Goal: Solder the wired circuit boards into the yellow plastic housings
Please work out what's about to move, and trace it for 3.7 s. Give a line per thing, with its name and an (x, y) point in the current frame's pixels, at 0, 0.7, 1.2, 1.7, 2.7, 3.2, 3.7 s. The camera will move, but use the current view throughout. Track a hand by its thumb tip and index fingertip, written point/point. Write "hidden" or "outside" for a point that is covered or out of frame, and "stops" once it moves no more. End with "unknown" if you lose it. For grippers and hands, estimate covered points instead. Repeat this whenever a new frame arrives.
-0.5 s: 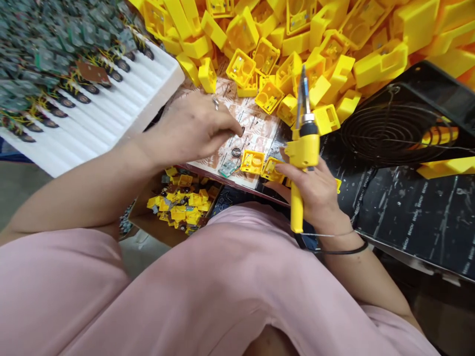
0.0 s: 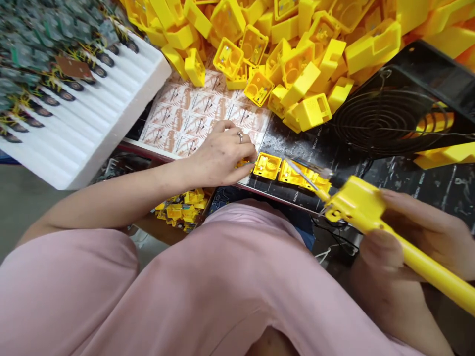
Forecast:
yellow soldering gun: (358, 205) (305, 202) (326, 200) (321, 198) (313, 194) (316, 197) (385, 179)
wired circuit board: (243, 162) hidden hidden hidden (252, 161) stops
left hand: (251, 160)/(247, 163) (253, 165)/(248, 167) (254, 164)/(248, 166) (252, 157)/(249, 162) (255, 157)/(253, 160) (256, 157)/(254, 161) (257, 159)/(256, 152)
right hand: (345, 220)/(385, 187) (309, 217)/(316, 223) (331, 223)/(333, 223) unknown

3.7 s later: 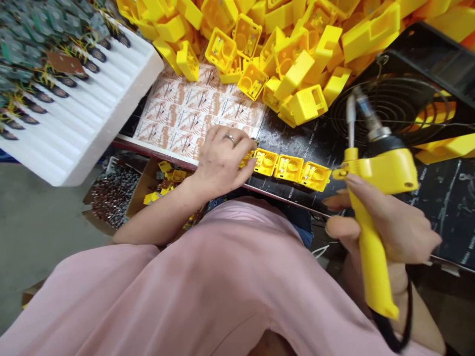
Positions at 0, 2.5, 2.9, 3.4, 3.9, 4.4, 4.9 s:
yellow soldering gun: (379, 173) hidden (346, 200) (301, 197) (311, 202) (333, 199) (342, 155)
left hand: (250, 155)/(249, 148) (244, 147)/(246, 149) (254, 155)/(254, 160) stops

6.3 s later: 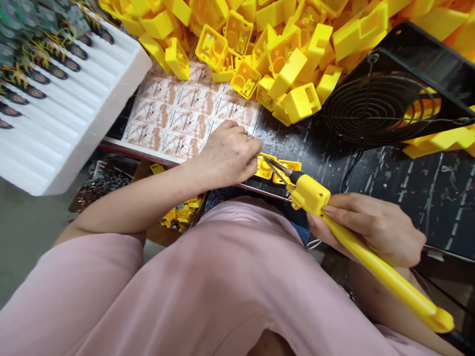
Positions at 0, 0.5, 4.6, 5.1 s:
yellow soldering gun: (310, 195) (325, 187) hidden (344, 159)
left hand: (253, 153)/(248, 155) (248, 153)/(248, 155) (243, 148)/(249, 142) (186, 186)/(198, 176)
right hand: (310, 212)/(318, 216) (321, 206)/(360, 181) unknown

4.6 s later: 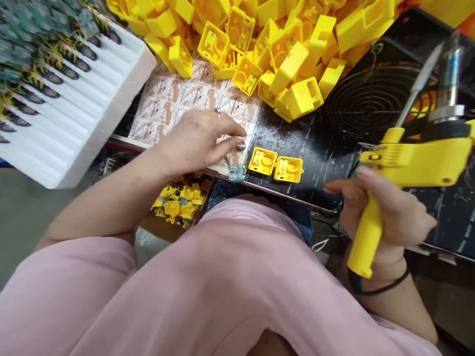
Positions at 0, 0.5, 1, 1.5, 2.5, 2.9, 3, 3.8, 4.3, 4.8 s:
yellow soldering gun: hidden (346, 154) (341, 155) (323, 145) (313, 147) (281, 138) (287, 138) (305, 140) stops
yellow plastic housing: (289, 169) (291, 167) (291, 166) (277, 161) (279, 172) (278, 170) (277, 170) (275, 165) (277, 166) (274, 162)
yellow plastic housing: hidden hidden hidden (218, 130) (215, 149) (226, 147) (225, 153) (230, 159) stops
left hand: (243, 144)/(250, 138) (187, 181)/(200, 172) (276, 110)/(297, 104) (220, 125)/(223, 107) (208, 155)/(234, 141) (231, 157)/(230, 130) (232, 161)/(245, 141) outside outside (106, 4)/outside

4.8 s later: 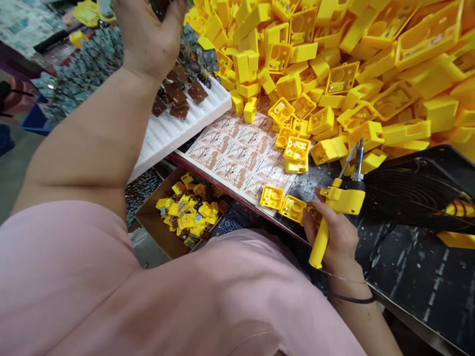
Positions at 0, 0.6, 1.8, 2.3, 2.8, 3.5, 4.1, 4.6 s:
yellow soldering gun: (344, 201) (341, 202) (342, 200) (342, 200) (341, 201) (299, 182) (322, 195) (313, 196)
yellow plastic housing: (313, 214) (312, 214) hidden hidden hidden (347, 228) stops
yellow plastic housing: (272, 198) (272, 198) (272, 198) (272, 198) (272, 198) (271, 197) (293, 210) (285, 210)
small bunch of wired circuit boards: (162, 8) (254, 128) (254, 128) hidden hidden hidden hidden hidden
bunch of wired circuit boards: (178, 89) (196, 80) (133, 27) (260, 128) (259, 134) stops
wired circuit board: hidden hidden (179, 112) (179, 112) (215, 129) (272, 155) (262, 153) (262, 153)
left hand: (226, 79)/(223, 10) (213, 102)/(204, 59) (146, 18)/(141, 10) (238, 119)/(252, 98) unknown
right hand: (305, 210)/(313, 197) (305, 209)/(314, 195) (307, 208)/(314, 196) (306, 209)/(311, 200) (305, 208)/(310, 201) (275, 207)/(274, 194) (290, 220)/(292, 200) (287, 218)/(283, 201)

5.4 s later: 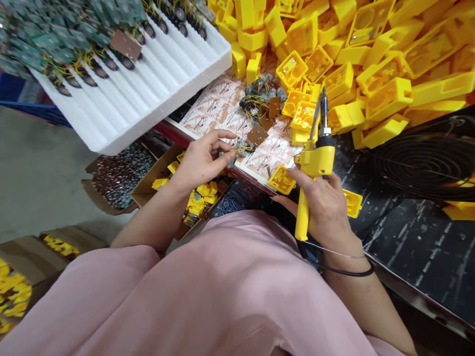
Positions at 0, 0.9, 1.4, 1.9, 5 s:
yellow soldering gun: (316, 161) (311, 161) (346, 169) hidden (369, 181)
wired circuit board: (257, 135) (243, 138) (251, 137) stops
wired circuit board: (242, 148) (229, 137) hidden hidden (256, 171)
left hand: (236, 155)/(235, 144) (218, 140)/(223, 138) (268, 166)/(268, 171) (270, 163)/(267, 167) (251, 124)/(245, 126)
right hand: (279, 189)/(285, 170) (276, 190)/(282, 173) (296, 201)/(309, 176) unknown

